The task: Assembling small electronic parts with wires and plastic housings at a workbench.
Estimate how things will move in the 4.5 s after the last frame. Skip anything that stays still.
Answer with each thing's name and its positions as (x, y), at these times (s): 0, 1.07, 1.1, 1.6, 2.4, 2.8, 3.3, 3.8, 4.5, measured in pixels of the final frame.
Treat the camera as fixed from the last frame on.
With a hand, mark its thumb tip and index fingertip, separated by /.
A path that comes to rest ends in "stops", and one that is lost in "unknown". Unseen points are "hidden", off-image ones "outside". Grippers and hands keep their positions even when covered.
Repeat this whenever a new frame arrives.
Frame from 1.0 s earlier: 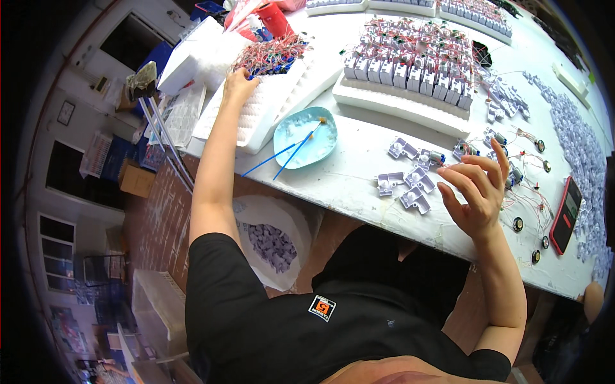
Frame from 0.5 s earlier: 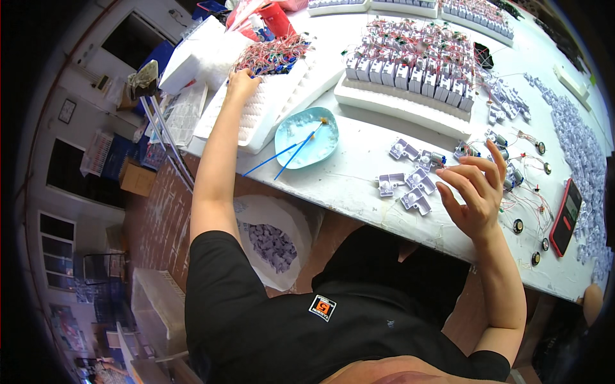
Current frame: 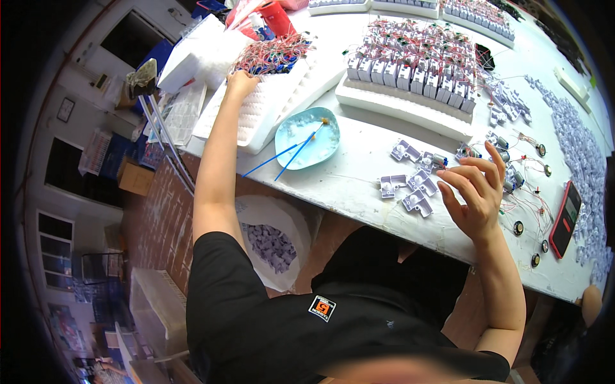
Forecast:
small gray motor with blue cap and wired speaker: hidden (440, 175) (438, 181) (428, 196) (423, 206) (423, 205) (427, 206) (423, 212) (440, 207)
left hand: (259, 79)/(248, 81) (442, 176)/(443, 167) (450, 190)/(451, 182) (433, 203)/(433, 183) (412, 206)/(426, 199) (412, 207)/(425, 190) (415, 214)/(429, 201) (415, 220)/(424, 204) (405, 218)/(411, 205)
right hand: (439, 180)/(443, 175) (450, 196)/(461, 168) (452, 204)/(464, 175) (469, 219)/(478, 201) (445, 217)/(455, 201) (426, 215)/(432, 197) (424, 215)/(432, 196) (436, 219)/(434, 203) (440, 218)/(448, 206)

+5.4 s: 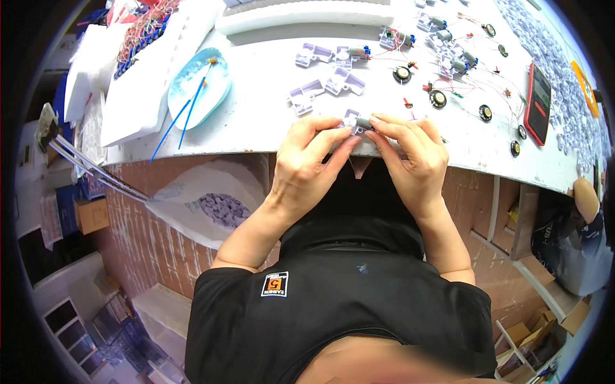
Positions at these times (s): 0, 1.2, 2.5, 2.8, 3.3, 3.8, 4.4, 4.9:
small gray motor with blue cap and wired speaker: (363, 124) (414, 103) stops
pale lavender plastic housing: (351, 121) (399, 103) stops
left hand: (348, 140)/(346, 127) (254, 104)/(250, 90) (247, 109)/(245, 99) (248, 105)/(245, 93) (261, 91)/(261, 82) (266, 97)/(264, 87) (247, 89)/(244, 79) (236, 95)/(234, 84)
right hand: (375, 135)/(377, 122) (416, 113)/(425, 102) (410, 132)/(426, 122) (360, 207)/(374, 198) (335, 130)/(337, 113) (333, 118)/(334, 105) (334, 147)/(338, 139) (343, 164)/(351, 154)

